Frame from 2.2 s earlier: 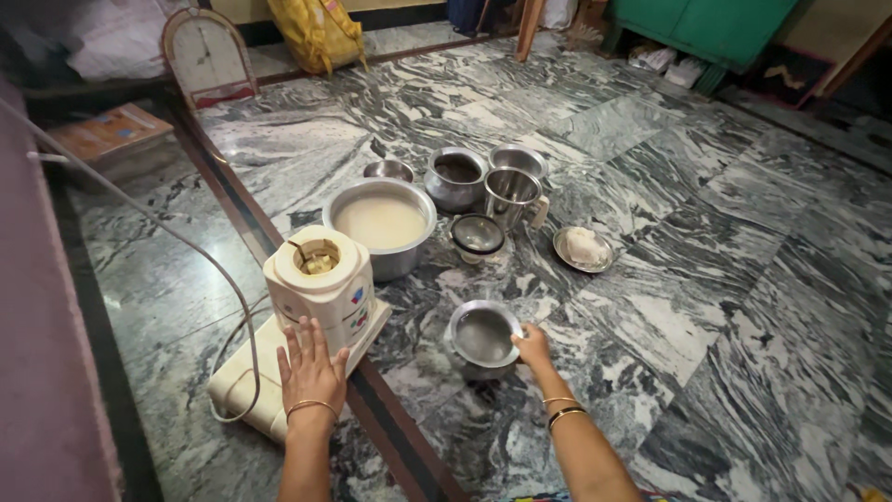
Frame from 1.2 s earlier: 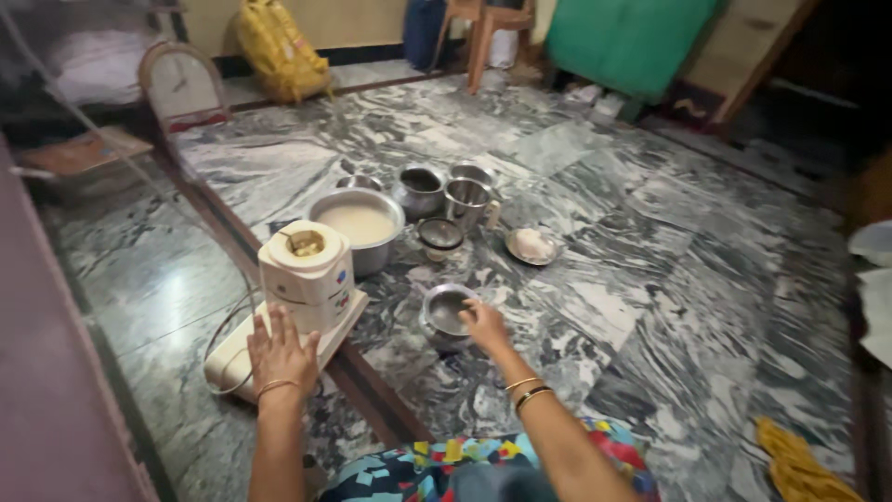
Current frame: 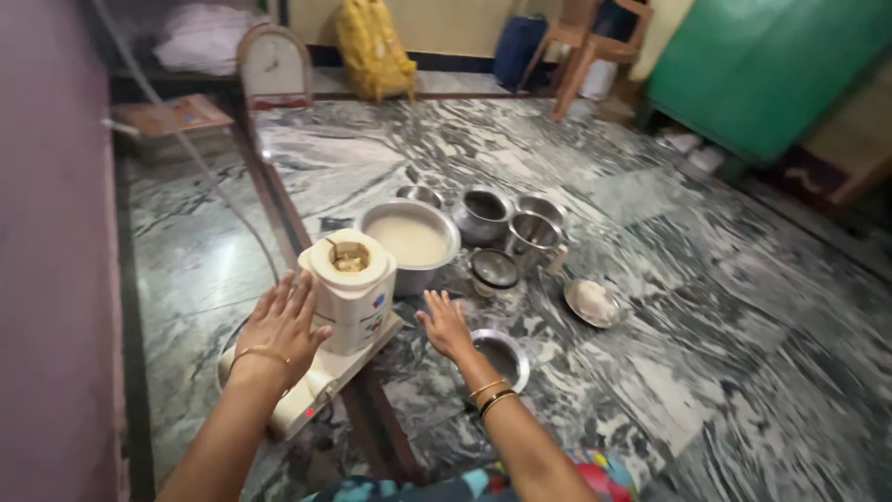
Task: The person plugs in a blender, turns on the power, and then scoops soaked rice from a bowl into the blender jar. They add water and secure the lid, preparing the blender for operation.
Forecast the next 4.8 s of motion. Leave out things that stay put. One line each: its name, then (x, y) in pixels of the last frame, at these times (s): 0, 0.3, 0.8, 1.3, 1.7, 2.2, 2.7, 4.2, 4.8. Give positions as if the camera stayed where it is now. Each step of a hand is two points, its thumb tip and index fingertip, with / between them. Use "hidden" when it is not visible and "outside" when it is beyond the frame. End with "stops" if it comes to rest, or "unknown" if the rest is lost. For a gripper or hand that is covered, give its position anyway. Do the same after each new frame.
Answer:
cream blender base: (334, 318) (334, 318) (339, 313) (353, 318) (368, 324) stops
left hand: (329, 329)/(313, 282) (342, 351)/(312, 317) (293, 383)/(257, 382) (300, 376)/(264, 368) (295, 366)/(274, 356) (304, 366)/(285, 344) (302, 359)/(278, 340) (333, 366)/(308, 339) (346, 362)/(328, 333)
right hand: (419, 315)/(428, 291) (412, 297)/(418, 285) (408, 263)/(402, 265) (412, 280)/(407, 277) (432, 302)/(427, 295) (441, 306)/(437, 293) (447, 321)/(448, 302) (477, 351)/(471, 329) (467, 354)/(465, 325)

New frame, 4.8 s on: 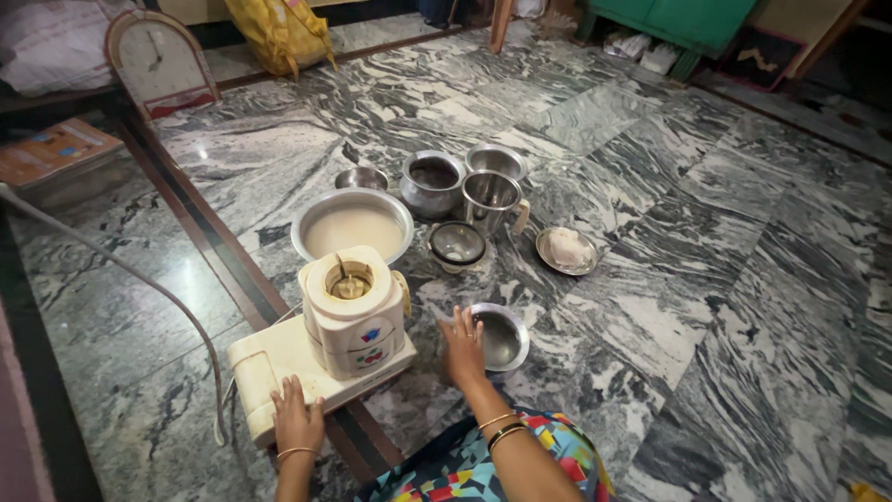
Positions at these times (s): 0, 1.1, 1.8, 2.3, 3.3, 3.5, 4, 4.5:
cream blender base: (339, 344) (339, 347) (339, 343) (339, 343) (339, 343) (336, 344) (312, 344) (294, 342)
small aluminium water pot: (496, 339) (496, 339) (496, 339) (507, 342) (534, 337) stops
left hand: (322, 397)/(292, 372) (353, 372)/(307, 341) (358, 371)/(315, 338) (358, 381)/(316, 346) (356, 352)/(313, 311) (358, 349)/(317, 310) (332, 341)/(285, 312) (311, 335)/(262, 311)
right hand: (450, 349)/(440, 320) (410, 359)/(413, 311) (432, 348)/(431, 334) (448, 347)/(455, 341) (430, 348)/(423, 334) (403, 351)/(395, 329) (385, 368)/(376, 333) (374, 356)/(360, 326)

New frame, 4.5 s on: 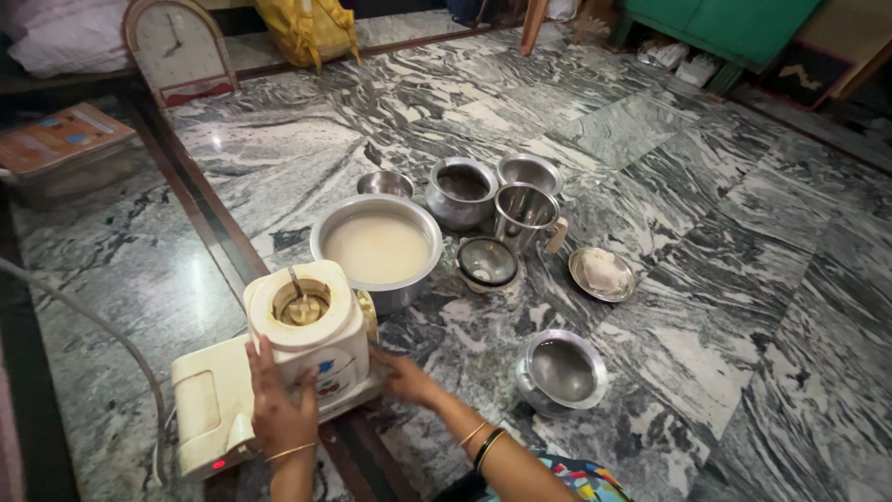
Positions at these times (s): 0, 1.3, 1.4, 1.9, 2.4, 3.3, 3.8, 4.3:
large pot of soaked rice: (376, 250) (391, 256) (397, 263) (431, 298) (450, 331) (468, 363) (467, 353) (467, 353)
left hand: (315, 368)/(262, 337) (352, 357)/(282, 331) (351, 357)/(282, 331) (348, 360)/(279, 333) (349, 361)/(280, 334) (349, 370)/(288, 337) (453, 384)/(419, 340) (449, 391)/(422, 355)
right hand: (382, 384)/(369, 349) (423, 292)/(444, 281) (430, 299)/(450, 288) (467, 331)/(483, 314) (492, 363)/(504, 346) (522, 384)/(526, 359) (540, 292)/(545, 277) (533, 243)/(528, 216)

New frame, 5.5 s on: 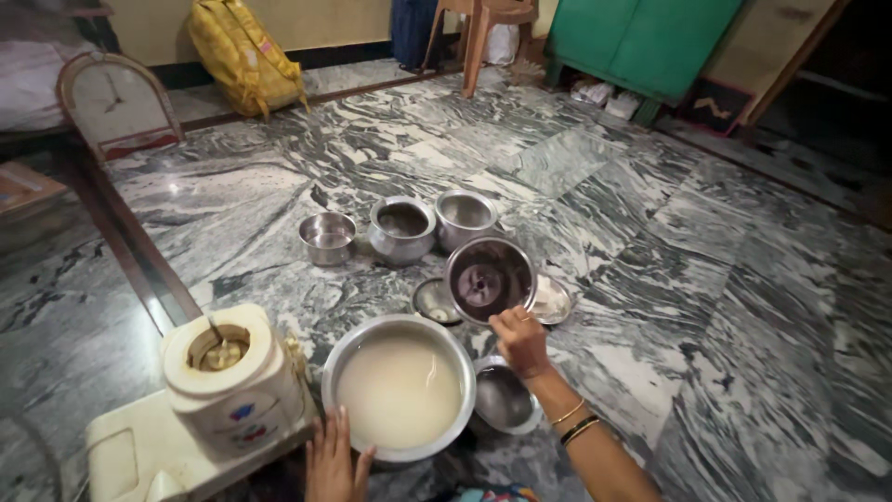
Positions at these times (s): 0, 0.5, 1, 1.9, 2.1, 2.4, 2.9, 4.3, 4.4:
steel blender jar: (489, 283) (450, 334) (454, 352) (377, 400) (337, 445) (298, 481) stops
left hand: (371, 448)/(342, 411) (356, 467)/(321, 433) (351, 472)/(319, 438) (299, 463)/(281, 442) (262, 472)/(256, 455) (251, 487)/(244, 473) outside/(250, 487) outside/(248, 501) outside
right hand: (503, 337)/(494, 320) (462, 393)/(457, 381) (498, 375)/(493, 378) (436, 429)/(432, 433) (367, 483)/(368, 483) outside outside (407, 363)/(409, 363) (403, 367)/(407, 366)

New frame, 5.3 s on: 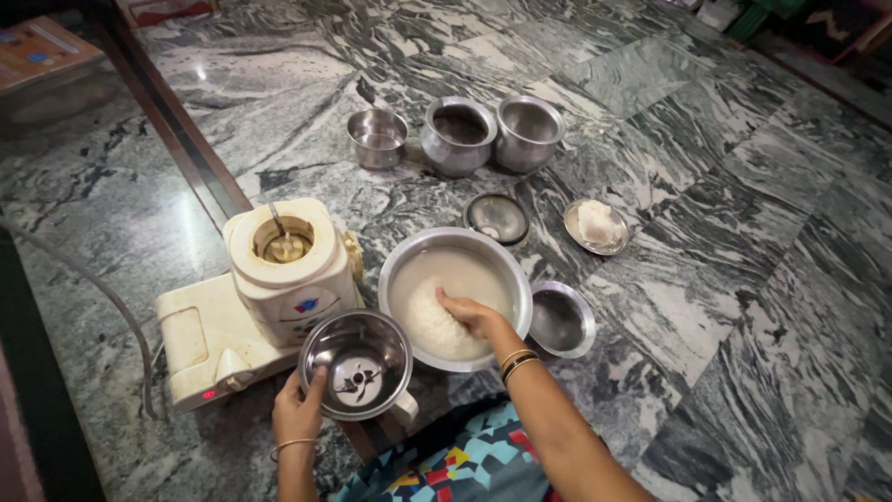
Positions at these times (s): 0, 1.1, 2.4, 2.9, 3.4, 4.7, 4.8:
handful of soaked rice: (436, 321) (455, 304) (424, 306) (351, 393) hidden hidden hidden
left hand: (320, 370)/(318, 366) (313, 360)/(309, 347) (310, 356)/(309, 344) (311, 359)/(315, 346) (312, 358)/(313, 345) (317, 350)/(317, 341) (317, 350)/(317, 341)
right hand: (436, 290)/(436, 311) (464, 276)/(442, 284) (436, 273)/(411, 284) (342, 364)/(341, 366) (456, 259)/(450, 263) (427, 299)/(428, 321) (428, 295)/(424, 317)

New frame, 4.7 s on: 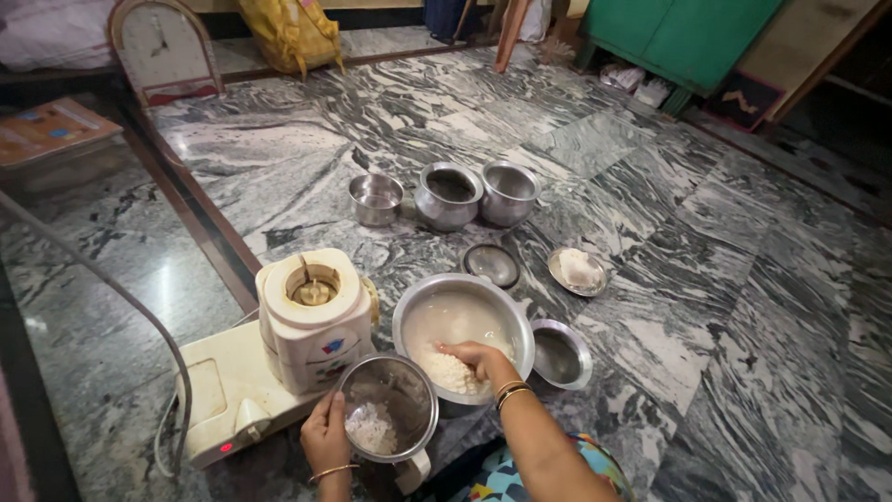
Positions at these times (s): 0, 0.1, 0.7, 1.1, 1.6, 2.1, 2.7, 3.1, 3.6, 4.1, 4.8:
handful of soaked rice: (450, 371) (448, 367) (475, 345) (440, 334) (374, 398) hidden hidden hidden hidden hidden hidden
handful of soaked rice: hidden hidden hidden hidden hidden hidden hidden hidden (444, 358) (461, 347) (392, 375)
right hand: (434, 343)/(435, 366) (435, 340)/(432, 362) (481, 318)/(466, 319) (448, 306)/(431, 311) (360, 399)/(356, 394) (441, 323)/(440, 329) (431, 338)/(444, 342) (417, 351)/(438, 357) (442, 330)/(426, 340) (467, 320)/(452, 321) (401, 345)/(386, 353)

